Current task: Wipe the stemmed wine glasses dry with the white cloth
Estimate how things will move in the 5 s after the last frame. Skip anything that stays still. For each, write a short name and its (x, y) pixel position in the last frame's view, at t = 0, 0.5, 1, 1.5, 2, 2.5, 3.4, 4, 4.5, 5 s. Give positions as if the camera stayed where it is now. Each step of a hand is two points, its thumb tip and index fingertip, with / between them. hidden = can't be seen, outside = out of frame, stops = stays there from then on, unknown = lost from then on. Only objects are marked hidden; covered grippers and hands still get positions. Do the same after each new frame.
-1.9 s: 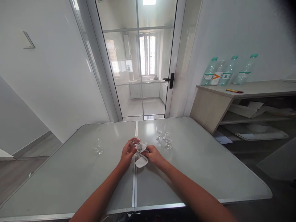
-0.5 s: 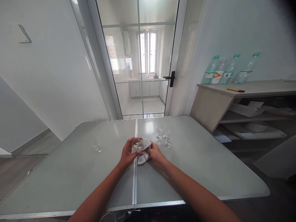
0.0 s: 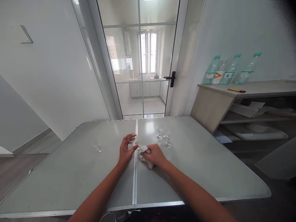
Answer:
white cloth: (145, 156) (140, 160) (145, 157) (155, 154) (156, 154) (142, 156) (144, 154) (140, 142) (142, 146) (142, 147)
clear stemmed wine glass: (133, 142) (138, 145) (146, 141) (159, 137) (161, 136) (160, 139) stops
clear stemmed wine glass: (99, 145) (99, 145) (99, 145) (99, 145) (99, 145) (107, 143) (119, 140) (135, 144) (137, 146) (137, 147)
left hand: (138, 145)/(132, 135) (141, 147)/(137, 137) (143, 148)/(137, 136) (140, 145)/(137, 139) (123, 141)/(126, 140) (93, 136)/(81, 135) (126, 138)/(120, 131) (136, 147)/(136, 138) (134, 148)/(139, 142) (139, 151)/(143, 142)
right hand: (144, 152)/(146, 155) (145, 162)/(138, 153) (149, 159)/(145, 149) (158, 154)/(157, 144) (160, 152)/(159, 148) (145, 156)/(145, 156) (145, 149)/(149, 151) (145, 153)/(139, 141) (143, 157)/(131, 145) (141, 149)/(141, 135)

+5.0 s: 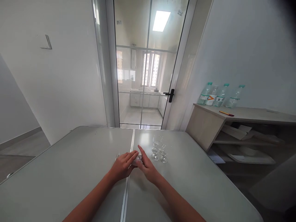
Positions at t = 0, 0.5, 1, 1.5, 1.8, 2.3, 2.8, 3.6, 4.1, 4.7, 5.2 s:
white cloth: (138, 158) (137, 158) (136, 161) (134, 162) (136, 160) (134, 160) (137, 158) (145, 152) (137, 157) (133, 157) (139, 152)
left hand: (134, 162)/(139, 153) (134, 162)/(139, 154) (134, 165)/(137, 154) (134, 169)/(137, 155) (134, 167)/(137, 154) (136, 168)/(138, 157) (136, 166)/(137, 152) (134, 166)/(133, 152) (132, 159)/(136, 155) (128, 151)/(135, 151) (125, 148)/(130, 145)
right hand: (137, 161)/(139, 146) (141, 156)/(137, 146) (136, 168)/(132, 155) (136, 165)/(133, 153) (139, 160)/(135, 151) (137, 162)/(135, 151) (139, 164)/(134, 163) (153, 152)/(151, 153) (145, 155)/(144, 158) (134, 171)/(126, 170) (147, 153)/(144, 154)

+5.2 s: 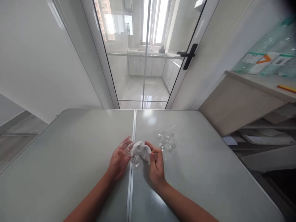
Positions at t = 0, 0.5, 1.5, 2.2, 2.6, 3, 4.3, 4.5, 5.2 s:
white cloth: (141, 152) (141, 155) (137, 160) (142, 163) (140, 163) (142, 162) (150, 152) (150, 159) (143, 184)
clear stemmed wine glass: (132, 154) (133, 159) (126, 158) (126, 158) (131, 157) (142, 148) (155, 139) (153, 141) (153, 141)
left hand: (122, 149)/(129, 139) (127, 161)/(133, 144) (124, 160)/(123, 142) (128, 162)/(126, 142) (134, 161)/(131, 141) (122, 151)/(126, 144) (133, 168)/(124, 168) (134, 168)/(124, 169) (136, 194)/(123, 181)
right hand: (152, 154)/(149, 154) (135, 166)/(137, 152) (148, 150)/(145, 149) (143, 170)/(135, 159) (143, 171)/(136, 157) (143, 166)/(139, 152) (152, 154)/(151, 144) (148, 159)/(147, 158) (138, 190)/(143, 190)

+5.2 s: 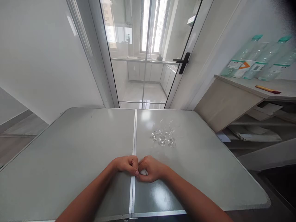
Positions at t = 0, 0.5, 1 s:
right hand: (140, 177)/(144, 177) (138, 176)/(143, 178) (145, 165)/(139, 169)

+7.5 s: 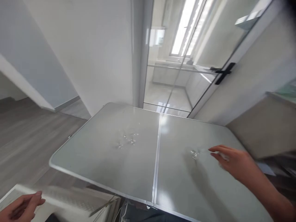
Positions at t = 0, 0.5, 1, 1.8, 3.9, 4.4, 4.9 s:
white cloth: (224, 156) hidden hidden (142, 160) (177, 154) (175, 156) (176, 152)
clear stemmed wine glass: (197, 153) (201, 149) (144, 160) (122, 150) (147, 152) (152, 168) (160, 194)
right hand: (212, 152)/(210, 150) (204, 149)/(206, 146) (150, 155)/(150, 160) (138, 156)/(137, 151) (190, 144)/(185, 144) (186, 145)/(182, 145) (189, 143)/(183, 143)

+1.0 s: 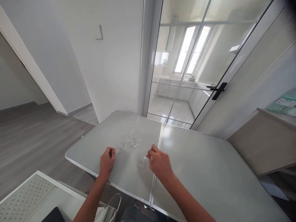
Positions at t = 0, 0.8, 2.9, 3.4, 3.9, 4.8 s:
white cloth: hidden (143, 158) (175, 159) (173, 161) (174, 157) (184, 150)
clear stemmed wine glass: (144, 160) (126, 151) (148, 153) (151, 166) (156, 186) (173, 150)
left hand: (115, 149)/(114, 152) (115, 150)/(114, 153) (146, 157)/(144, 157) outside (166, 190)/(166, 183) (170, 154)/(168, 149)
right hand: (150, 155)/(150, 160) (140, 154)/(139, 150) (186, 150)/(183, 151) (183, 151)/(180, 152) (186, 149)/(181, 150) (187, 151)/(185, 144)

